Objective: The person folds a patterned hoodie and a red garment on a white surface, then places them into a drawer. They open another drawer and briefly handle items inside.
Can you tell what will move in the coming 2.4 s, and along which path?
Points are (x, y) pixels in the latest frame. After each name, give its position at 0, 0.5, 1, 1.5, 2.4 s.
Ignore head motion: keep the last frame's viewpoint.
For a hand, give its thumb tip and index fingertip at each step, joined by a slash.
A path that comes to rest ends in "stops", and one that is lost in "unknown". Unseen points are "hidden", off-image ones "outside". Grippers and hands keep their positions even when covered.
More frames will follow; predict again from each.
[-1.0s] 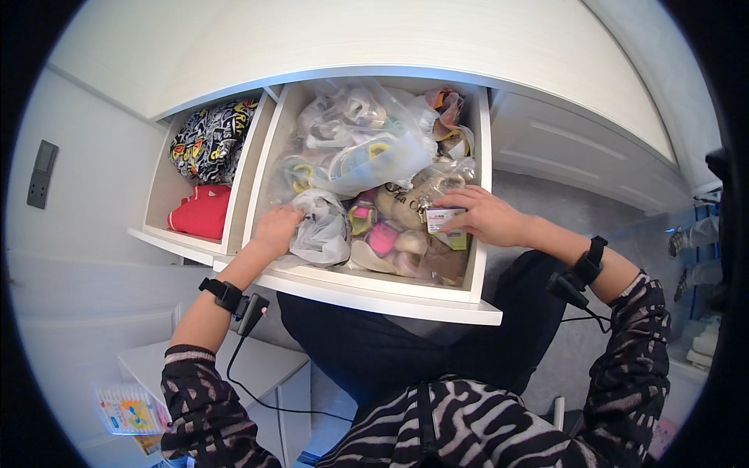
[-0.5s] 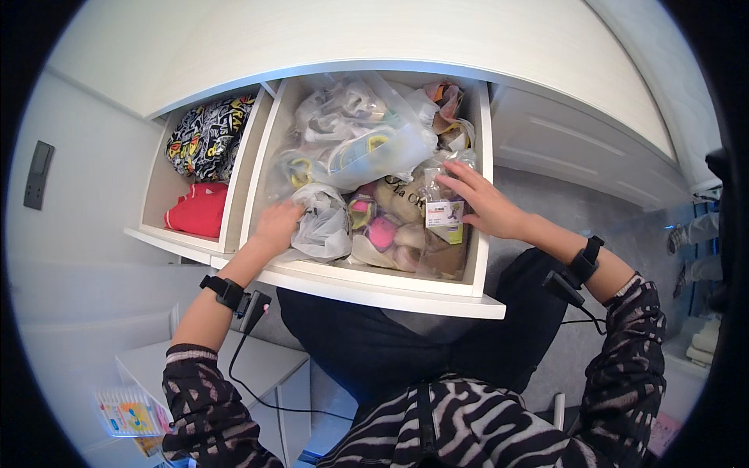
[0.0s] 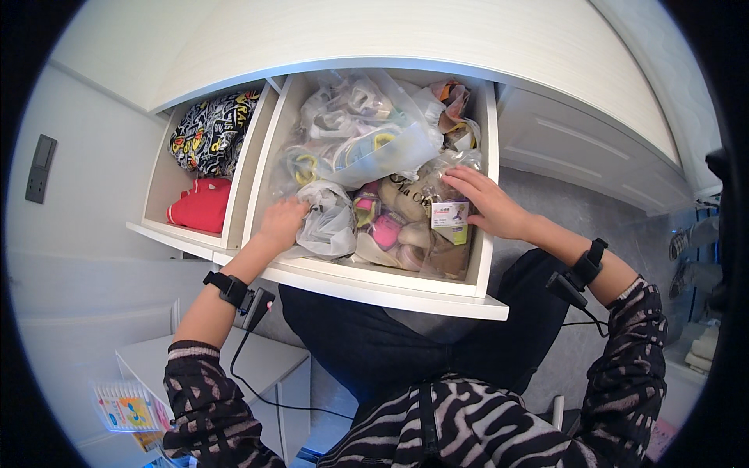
clear packet of brown socks: (449, 236) (451, 238) (442, 242) (434, 218) (486, 141)
right hand: (471, 220)/(445, 178) (472, 222)/(447, 187) (461, 232)/(461, 219) (463, 187)/(458, 186) (503, 99)/(491, 108)

